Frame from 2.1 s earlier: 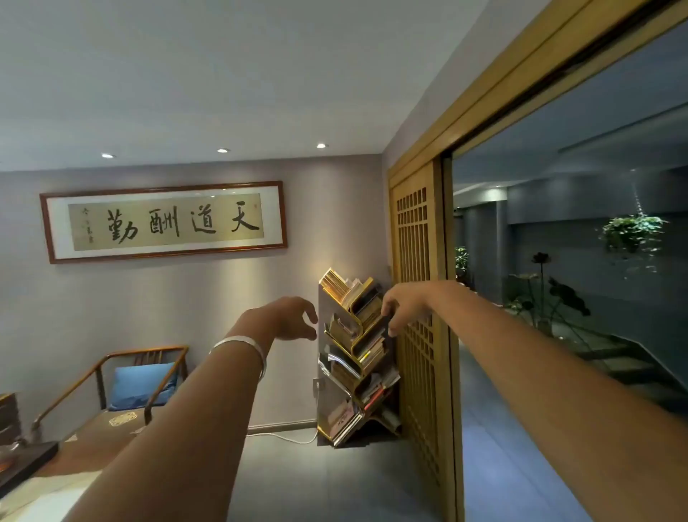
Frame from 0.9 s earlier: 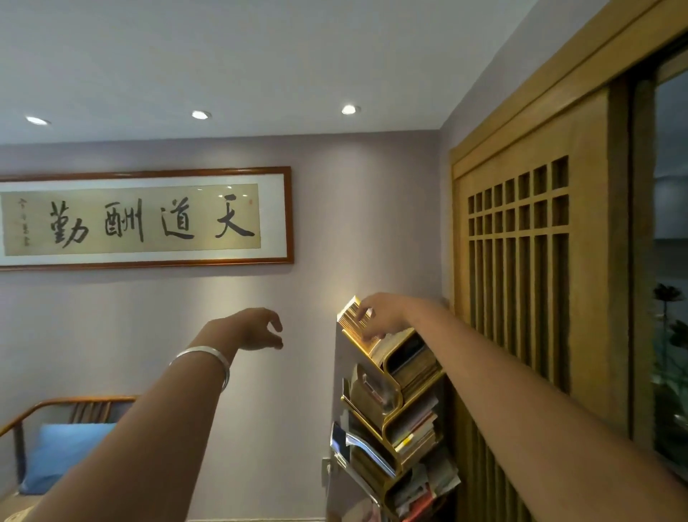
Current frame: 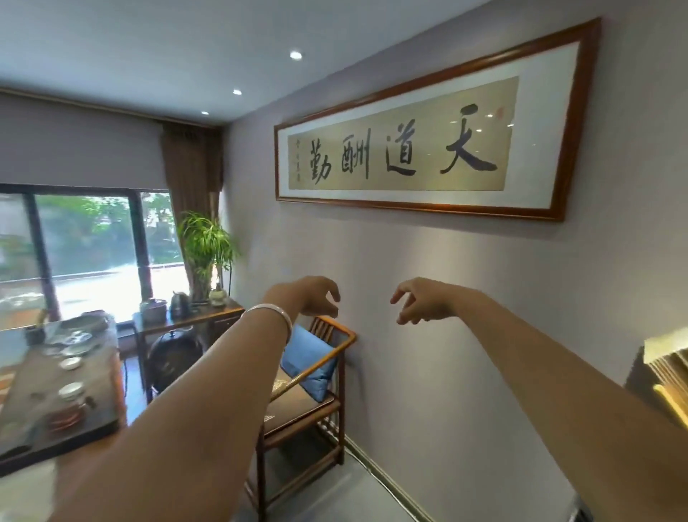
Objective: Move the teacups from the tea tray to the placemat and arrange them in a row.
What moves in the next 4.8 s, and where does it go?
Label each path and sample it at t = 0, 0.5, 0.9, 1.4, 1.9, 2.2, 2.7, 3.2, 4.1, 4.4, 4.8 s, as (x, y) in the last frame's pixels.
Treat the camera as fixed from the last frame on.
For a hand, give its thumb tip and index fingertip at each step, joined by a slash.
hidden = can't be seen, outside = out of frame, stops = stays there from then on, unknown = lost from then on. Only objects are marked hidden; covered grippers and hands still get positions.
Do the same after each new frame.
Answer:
left hand: (337, 314)/(337, 302) (272, 272)/(271, 265) (228, 274)/(226, 272) (175, 262)/(171, 259) (132, 276)/(126, 273) (90, 272)/(83, 269) (11, 291)/(1, 290) outside (80, 374)/(50, 388) (87, 378)/(56, 398) (82, 381)/(60, 394)
right hand: (399, 320)/(395, 304) (314, 273)/(311, 264) (266, 265)/(261, 258) (216, 255)/(209, 248) (172, 263)/(163, 257) (127, 263)/(117, 257) (50, 281)/(35, 278) outside (75, 362)/(59, 363) stops

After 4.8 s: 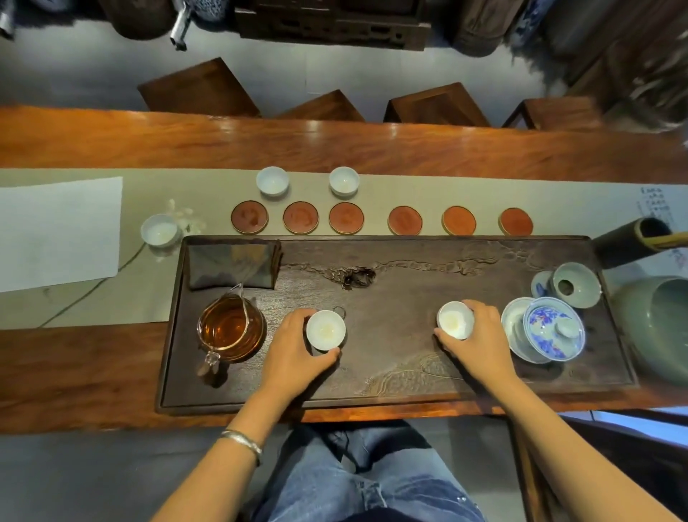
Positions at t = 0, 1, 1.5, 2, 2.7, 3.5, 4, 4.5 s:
small white teacup: (326, 330) (249, 193) (248, 207) stops
small white teacup: (456, 321) (316, 189) (297, 207) stops
small white teacup: (272, 181) (272, 181) (272, 181) (272, 181) (272, 181) (277, 182) (316, 160) (354, 199)
small white teacup: (344, 181) (344, 181) (344, 181) (344, 181) (344, 181) (345, 182) (374, 171) (410, 205)
left hand: (339, 351)/(317, 315) (265, 208)/(247, 179) (258, 222)/(244, 198) (260, 225)/(246, 200) (274, 182)/(261, 163) (284, 197)/(273, 168) (322, 179)/(315, 143) (361, 213)/(352, 183)
right hand: (436, 333)/(455, 310) (302, 205)/(320, 179) (284, 215)/(302, 194) (285, 224)/(300, 194) (331, 181)/(352, 164) (333, 193)/(355, 172) (361, 185)/(383, 161) (398, 214)/(419, 196)

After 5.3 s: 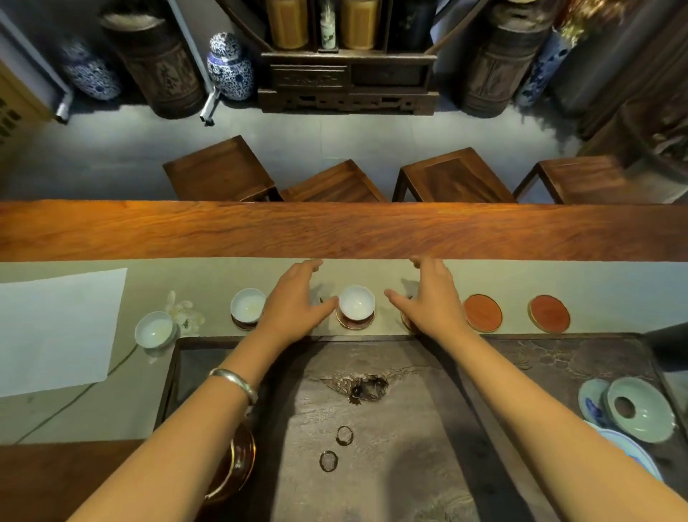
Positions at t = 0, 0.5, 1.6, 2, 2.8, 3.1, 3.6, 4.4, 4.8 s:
small white teacup: (155, 330) (155, 330) (165, 317) (254, 290) (503, 302) (489, 304) stops
left hand: (336, 297)/(319, 259) (107, 410)/(90, 392) (132, 406)/(109, 400) (134, 358)/(131, 345) (406, 426)/(405, 393) (405, 437)/(404, 403) (401, 425)/(403, 402) (311, 418)/(321, 390) (181, 517)/(156, 486)
right hand: (385, 290)/(412, 257) (206, 312)/(218, 273) (152, 335)/(163, 300) (241, 312)/(255, 273) (487, 311)/(517, 296) (473, 309)/(502, 302) (475, 308)/(505, 298) (411, 320)/(422, 289) (267, 451)/(269, 410)

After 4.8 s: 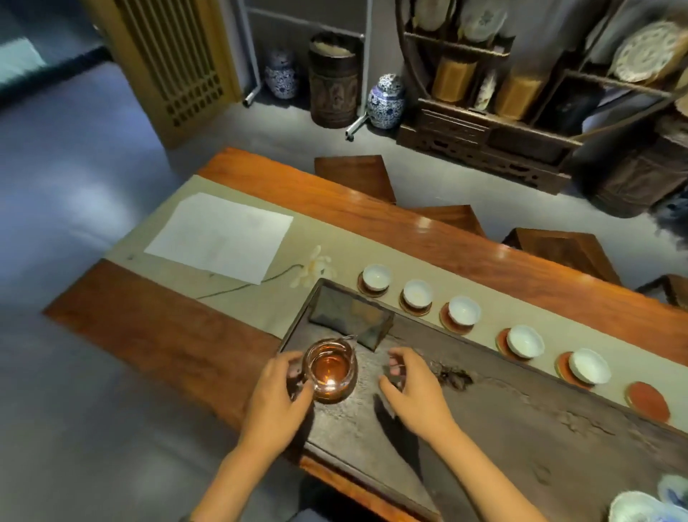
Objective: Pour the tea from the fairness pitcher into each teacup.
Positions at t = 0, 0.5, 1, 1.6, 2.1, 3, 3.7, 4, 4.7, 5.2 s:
glass fairness pitcher: (329, 369) (332, 366) (332, 365) (353, 315) (353, 286) (349, 275) stops
left hand: (312, 385)/(307, 355) (316, 392)/(306, 389) (316, 392)/(320, 396) (332, 330)/(339, 332) (338, 284)/(342, 296) (344, 266)/(353, 271) (343, 263)/(349, 268) (343, 262)/(352, 266) stops
right hand: (378, 375)/(385, 349) (322, 393)/(343, 341) (318, 385)/(342, 337) (342, 332)/(371, 295) (344, 297)/(373, 275) (343, 281)/(365, 267) stops

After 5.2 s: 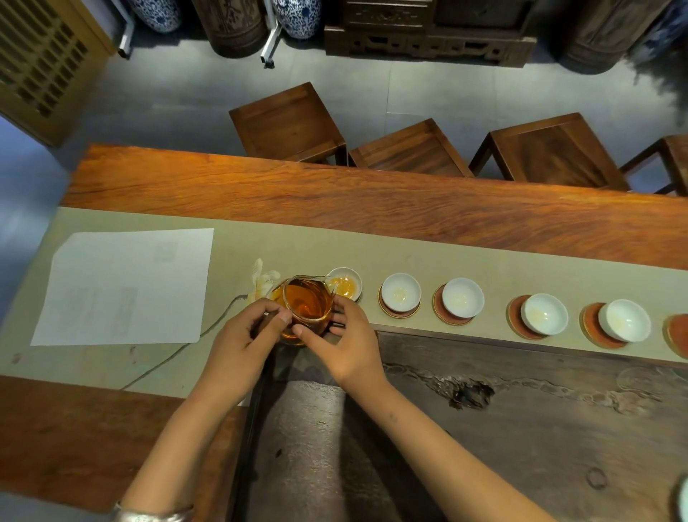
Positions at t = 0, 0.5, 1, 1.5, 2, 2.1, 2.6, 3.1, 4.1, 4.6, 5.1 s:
glass fairness pitcher: (303, 306) (301, 307) (301, 306) (302, 307) (302, 307) (303, 307) (303, 306) (321, 304) (375, 322) stops
left hand: (288, 311)/(296, 320) (286, 313)/(293, 321) (286, 312)/(295, 320) (288, 312)/(296, 319) (289, 310)/(297, 316) (289, 310)/(297, 315) (287, 314)/(299, 320) (305, 325)/(317, 333) (369, 334)/(378, 343) (370, 332)/(382, 343) (370, 329)/(385, 343)
right hand: (295, 328)/(323, 294) (292, 327)/(318, 295) (292, 328)/(318, 295) (293, 327)/(318, 295) (294, 325)/(320, 293) (293, 326)/(319, 294) (293, 329)/(315, 296) (314, 334)/(340, 286) (366, 348)/(384, 310) stops

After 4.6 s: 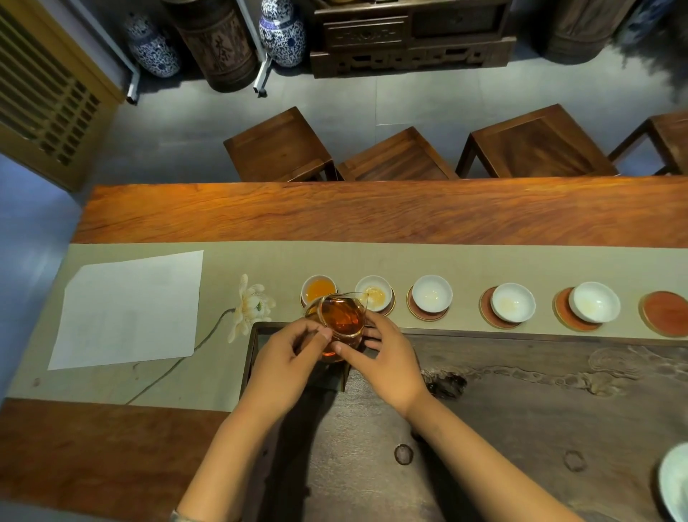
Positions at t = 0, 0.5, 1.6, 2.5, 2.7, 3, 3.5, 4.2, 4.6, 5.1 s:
glass fairness pitcher: (338, 321) (338, 320) (339, 319) (339, 320) (340, 319) (339, 319) (340, 318) (341, 317) (364, 308) (405, 321)
left hand: (329, 330)/(339, 339) (329, 327)/(340, 338) (329, 328)/(339, 336) (331, 325)/(339, 336) (332, 325)/(341, 335) (333, 322)/(342, 335) (335, 321)/(342, 335) (326, 330)/(337, 342) (349, 324)/(356, 338) (395, 330)/(403, 348)
right hand: (334, 345)/(348, 309) (334, 344)/(348, 309) (333, 343)/(349, 309) (333, 342)/(350, 307) (334, 341)/(350, 308) (334, 341)/(349, 309) (335, 341)/(351, 310) (336, 342)/(359, 299) (360, 334)/(379, 287) (403, 342)/(421, 297)

